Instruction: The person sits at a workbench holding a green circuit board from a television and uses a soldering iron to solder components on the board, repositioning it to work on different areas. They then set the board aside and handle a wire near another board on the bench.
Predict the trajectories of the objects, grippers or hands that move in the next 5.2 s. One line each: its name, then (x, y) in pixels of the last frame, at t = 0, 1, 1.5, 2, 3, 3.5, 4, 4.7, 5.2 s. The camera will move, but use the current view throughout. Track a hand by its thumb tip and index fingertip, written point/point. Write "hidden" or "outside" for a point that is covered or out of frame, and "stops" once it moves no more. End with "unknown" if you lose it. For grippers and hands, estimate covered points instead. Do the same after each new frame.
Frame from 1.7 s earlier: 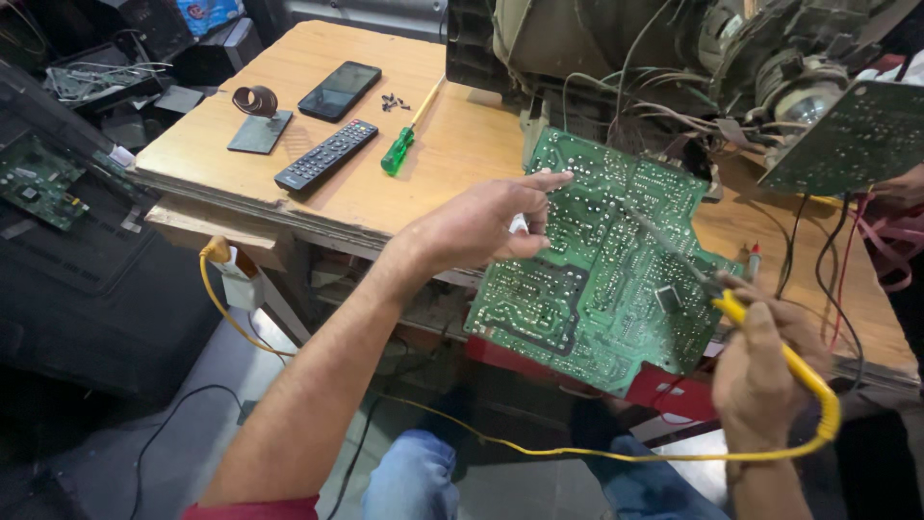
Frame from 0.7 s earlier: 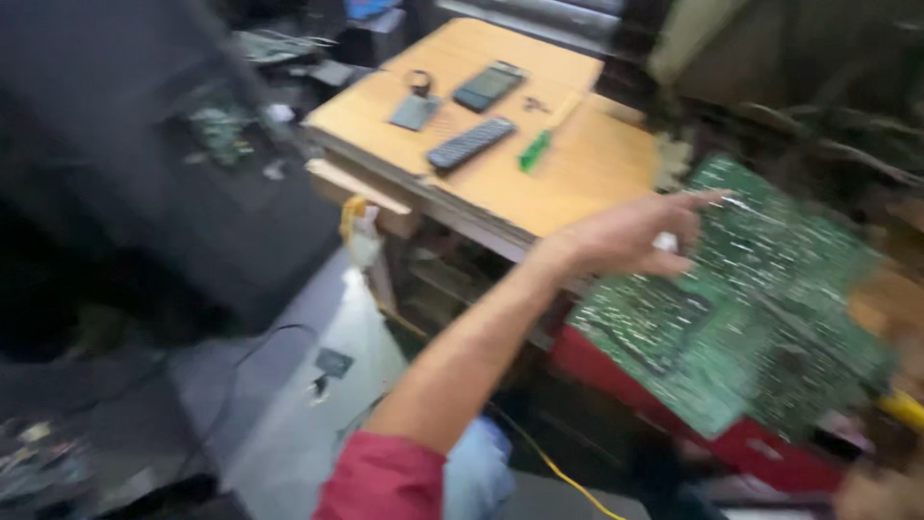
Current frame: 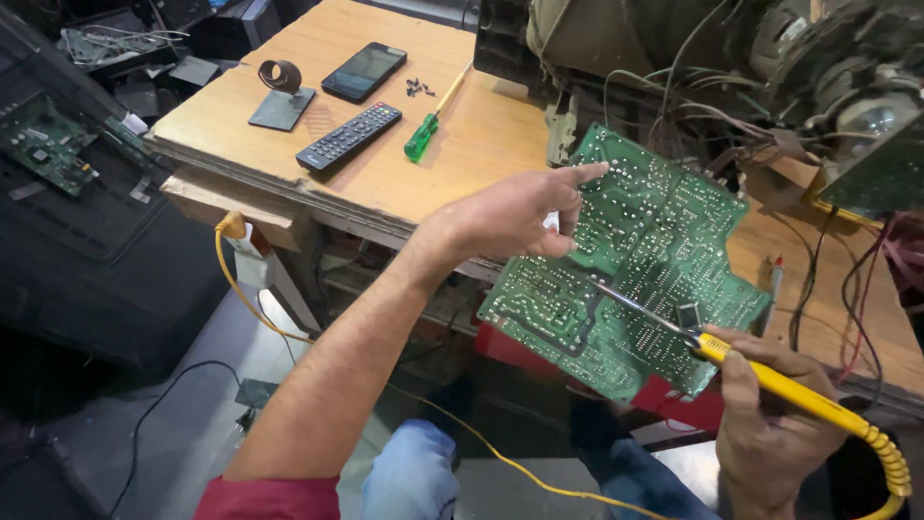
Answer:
yellow soldering iron: (718, 351) (691, 360) (664, 373) (652, 377) (663, 362) (663, 349) (676, 326) (674, 339) (672, 342)
small white and red solder box: (552, 221) (555, 227) (555, 230) (552, 230) (473, 318) (499, 310) (499, 300) stops
left hand: (566, 246)/(553, 234) (565, 253)/(553, 236) (567, 256)/(554, 237) (565, 257)/(553, 240) (503, 291)/(499, 290) (530, 288)/(522, 288) (530, 283)/(518, 281) (533, 281)/(514, 241) (533, 280)/(513, 240)
right hand: (736, 354)/(739, 353) (694, 367)/(710, 362) (658, 390)/(676, 370) (649, 387)/(668, 371) (666, 374)/(678, 363) (664, 355)/(676, 336) (684, 335)/(688, 315) (679, 351)/(682, 326) (676, 355)/(679, 328)

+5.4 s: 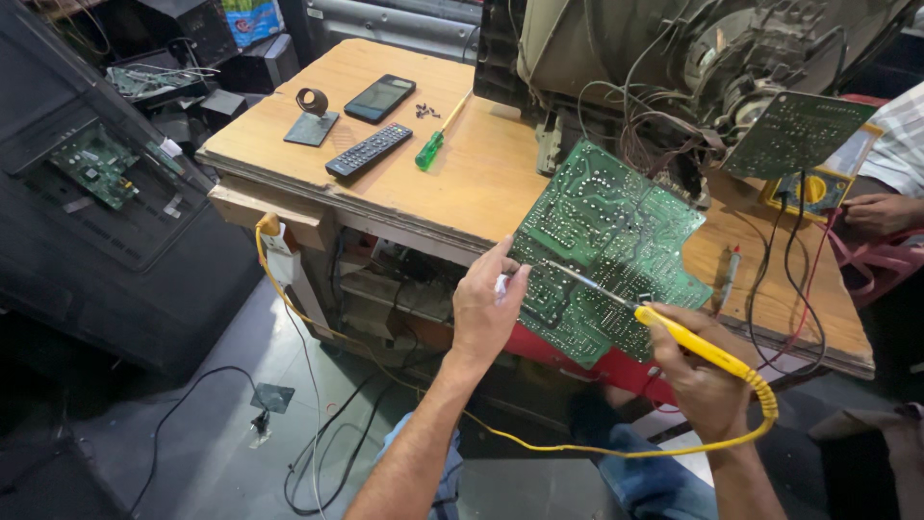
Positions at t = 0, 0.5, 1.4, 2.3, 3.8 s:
yellow soldering iron: (648, 316) (647, 316) (639, 328) (604, 349) (603, 351)
right hand: (654, 325)/(657, 304) (653, 326)/(657, 308) (644, 336)/(652, 319) (602, 356)/(616, 344) (600, 358)/(607, 339)

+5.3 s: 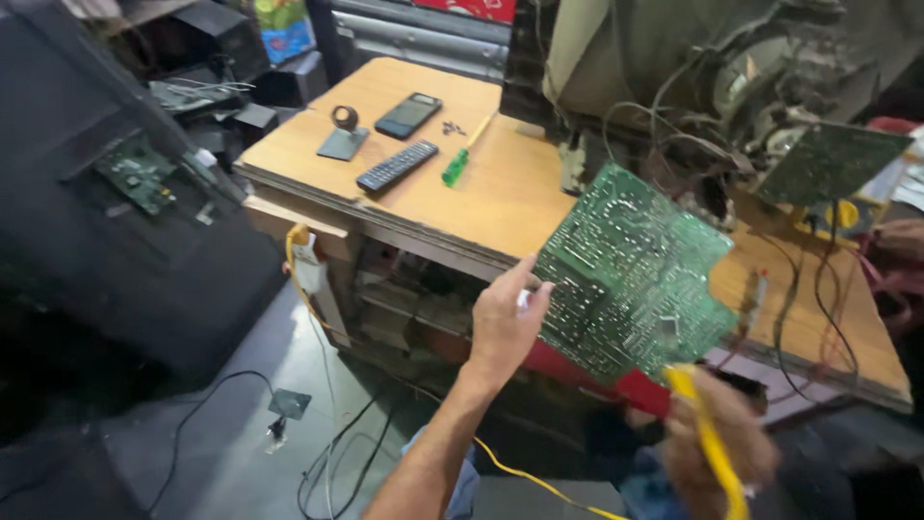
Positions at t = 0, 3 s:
large green TV circuit board: (628, 272) (609, 263)
left hand: (549, 287)/(533, 255) (495, 194)/(485, 190)
right hand: (697, 410)/(701, 387) (644, 294)/(663, 265)

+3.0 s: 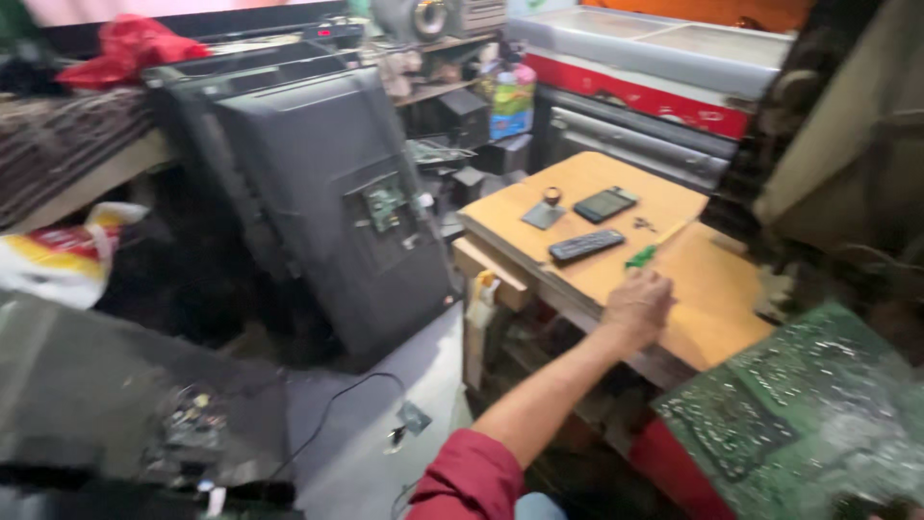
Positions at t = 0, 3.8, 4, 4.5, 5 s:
large green TV circuit board: (801, 419) hidden (804, 441) (799, 440) (806, 437)
black remote control: (586, 246) (626, 252) (609, 263) (600, 264) (600, 264)
left hand: (679, 300)/(669, 292) (644, 253)/(646, 217) (640, 267)/(637, 239) (679, 298)/(682, 277) (727, 345)/(752, 345)

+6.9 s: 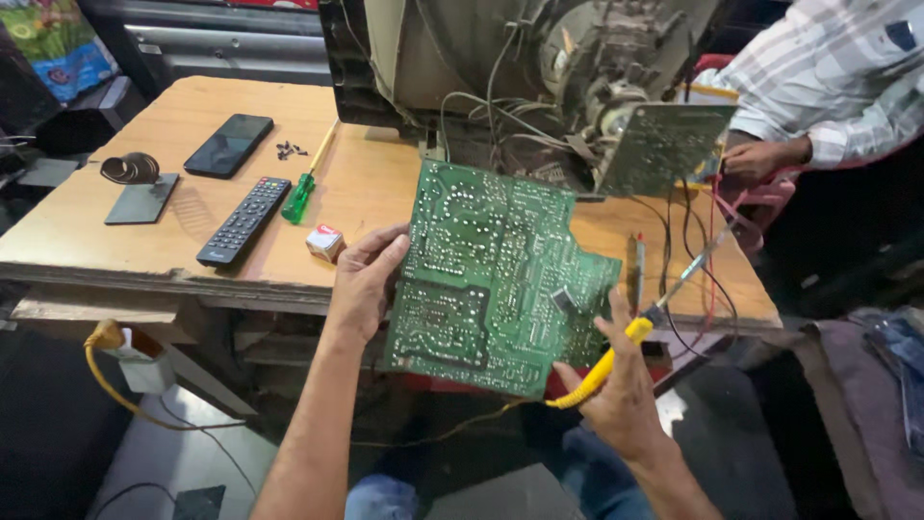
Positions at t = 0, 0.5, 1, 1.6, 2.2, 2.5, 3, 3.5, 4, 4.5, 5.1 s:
large green TV circuit board: (494, 279) (491, 272) (489, 268) (489, 268) (491, 263) (493, 262) (494, 263) (496, 292) (489, 326) (480, 297) (519, 331)
yellow soldering iron: (637, 331) (632, 331) (630, 326) (630, 324) (627, 316) (624, 313) (626, 316) (645, 321) (604, 307) (585, 233) (681, 357)
left hand: (403, 242)/(414, 227) (399, 231)/(407, 220) (400, 227)/(407, 217) (406, 221)/(412, 215) (407, 217)/(416, 211) (410, 219)/(418, 209) (417, 222)/(421, 203) (409, 258)/(406, 242) (391, 386)/(395, 353) (481, 422)/(487, 394) (580, 460)/(584, 427)
right hand: (557, 369)/(600, 321) (549, 363)/(604, 314) (546, 360)/(599, 313) (547, 361)/(597, 316) (549, 355)/(606, 295) (549, 350)/(601, 296) (554, 352)/(598, 303) (578, 344)/(622, 297) (553, 352)/(592, 295) (513, 283)/(526, 264) (621, 373)/(643, 336)

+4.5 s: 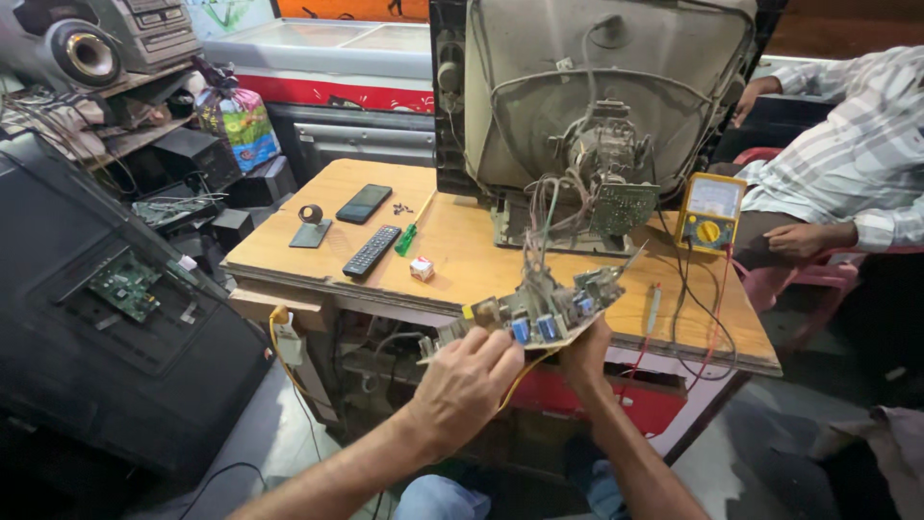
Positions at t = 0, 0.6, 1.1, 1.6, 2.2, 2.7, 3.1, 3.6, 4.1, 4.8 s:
large green TV circuit board: (527, 318) (553, 346) (541, 335) (534, 319) (519, 300) (527, 302) stops
yellow soldering iron: (614, 282) (686, 384) (652, 372) (662, 359) (616, 364) (435, 309) (329, 284) (291, 224) (305, 226) (308, 231)
black power cord: hidden hidden hidden hidden hidden (240, 424) (240, 424) (370, 369) (429, 413) (405, 452)
left hand: (515, 375)/(520, 356) (583, 422)/(587, 399) (548, 411)/(557, 384) (553, 384)/(564, 364) (547, 367)/(551, 354) (432, 374)/(429, 354) (300, 306)/(300, 286) (283, 234)/(282, 229) (303, 238)/(296, 230) (409, 504)/(410, 496)
right hand: (555, 316)/(566, 302) (637, 393)/(656, 364) (587, 392)/(623, 362) (603, 371)/(633, 350) (588, 382)/(592, 362) (439, 350)/(416, 298) (347, 326)/(330, 276) (435, 396)/(427, 375) (459, 430)/(465, 423) (441, 446)/(457, 439)

